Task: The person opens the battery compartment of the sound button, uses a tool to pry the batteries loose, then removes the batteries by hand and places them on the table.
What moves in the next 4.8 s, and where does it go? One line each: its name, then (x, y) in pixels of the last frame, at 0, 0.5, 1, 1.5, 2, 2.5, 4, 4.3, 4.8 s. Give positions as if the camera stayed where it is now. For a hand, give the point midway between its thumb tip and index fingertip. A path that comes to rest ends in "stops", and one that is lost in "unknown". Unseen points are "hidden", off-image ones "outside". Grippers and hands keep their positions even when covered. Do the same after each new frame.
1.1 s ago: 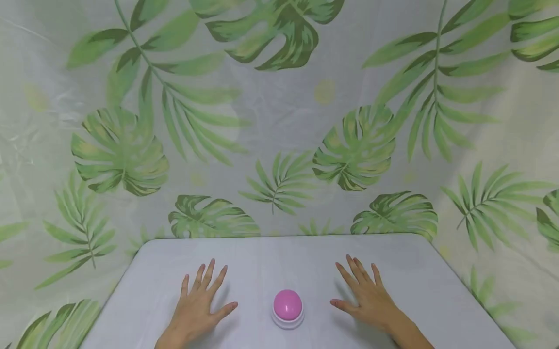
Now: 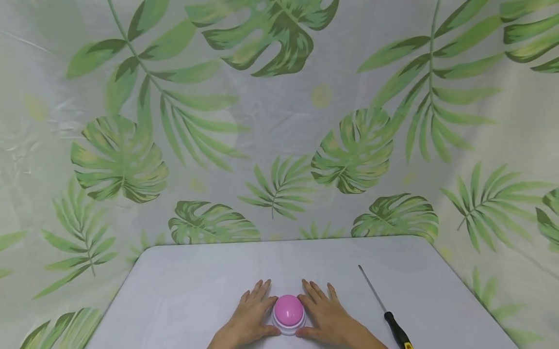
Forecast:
small white battery cover: hidden hidden hidden (284, 307) (284, 314) (288, 326) (289, 314) stops
left hand: (283, 314) (285, 312) (285, 304) (281, 305) (283, 297) (286, 306) (290, 305) stops

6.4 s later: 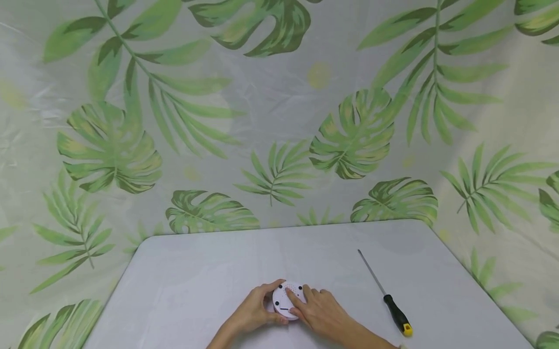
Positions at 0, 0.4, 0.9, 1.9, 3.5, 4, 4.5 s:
small white battery cover: (286, 303) (286, 301) (286, 300) (292, 291) (345, 259) stops
black and yellow screwdriver: (386, 296) (386, 296) (386, 296) (386, 296) (386, 296) (385, 295) (373, 271)
right hand: (291, 297) (293, 297) (293, 300) (305, 288) (368, 268) (390, 300) (378, 273)

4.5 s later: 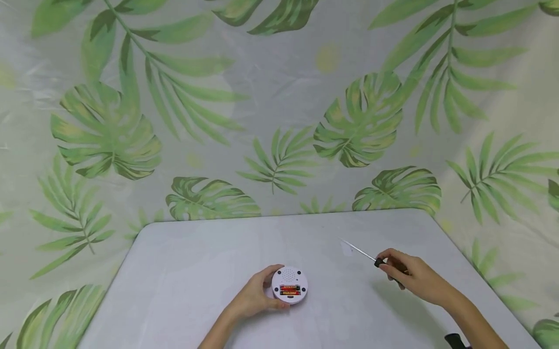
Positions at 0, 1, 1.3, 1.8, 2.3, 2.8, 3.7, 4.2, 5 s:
black and yellow screwdriver: (377, 262) (352, 268) (345, 267) (326, 265) (319, 264) (343, 261) (359, 271) (362, 274) (361, 267)
right hand: (381, 263) (357, 266) (350, 265) (333, 264) (326, 262) (347, 260) (366, 270) stops

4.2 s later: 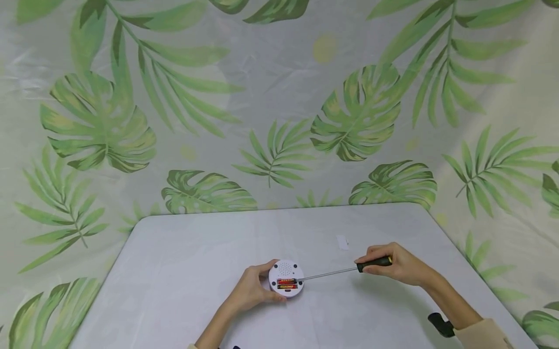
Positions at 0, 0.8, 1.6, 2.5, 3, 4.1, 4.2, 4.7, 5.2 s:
black and yellow screwdriver: (357, 268) (356, 261) (342, 263) (350, 267) (357, 272) (339, 268) (341, 268) (355, 274) (379, 258)
red AAA battery: (287, 286) (287, 284) (286, 285) (286, 284) (287, 284) (297, 325) stops
right hand: (365, 265) (363, 261) (346, 262) (358, 265) (364, 269) (344, 268) (347, 268) (361, 274) (385, 260)

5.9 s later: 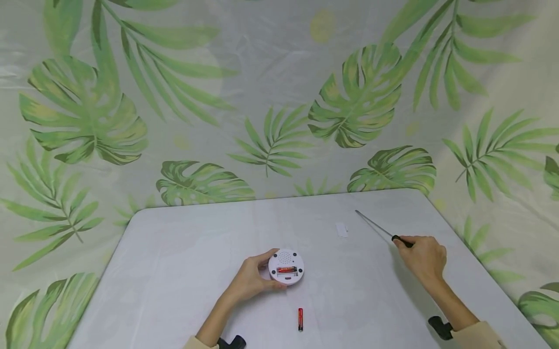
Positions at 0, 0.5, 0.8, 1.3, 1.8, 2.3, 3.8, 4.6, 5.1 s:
red AAA battery: (286, 269) (287, 270) (286, 269) (286, 269) (286, 270) (286, 270) (291, 271) (397, 211) (396, 214)
right hand: (398, 239) (396, 248) (395, 252) (398, 257) (340, 242) (295, 269) (302, 268) (401, 215) (400, 221)

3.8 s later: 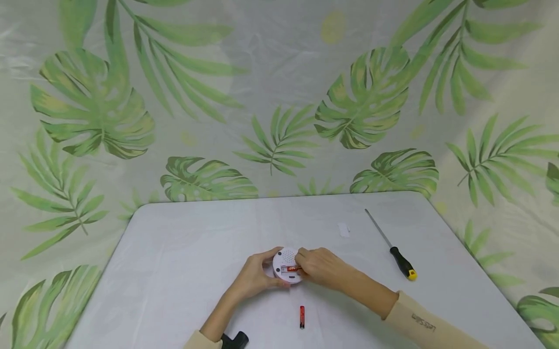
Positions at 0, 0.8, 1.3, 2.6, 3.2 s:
red AAA battery: (302, 316) (302, 316) (302, 316) (321, 307) hidden
red AAA battery: (295, 269) (400, 213) stops
right hand: (305, 266) (403, 217) (402, 222) (330, 301) unknown

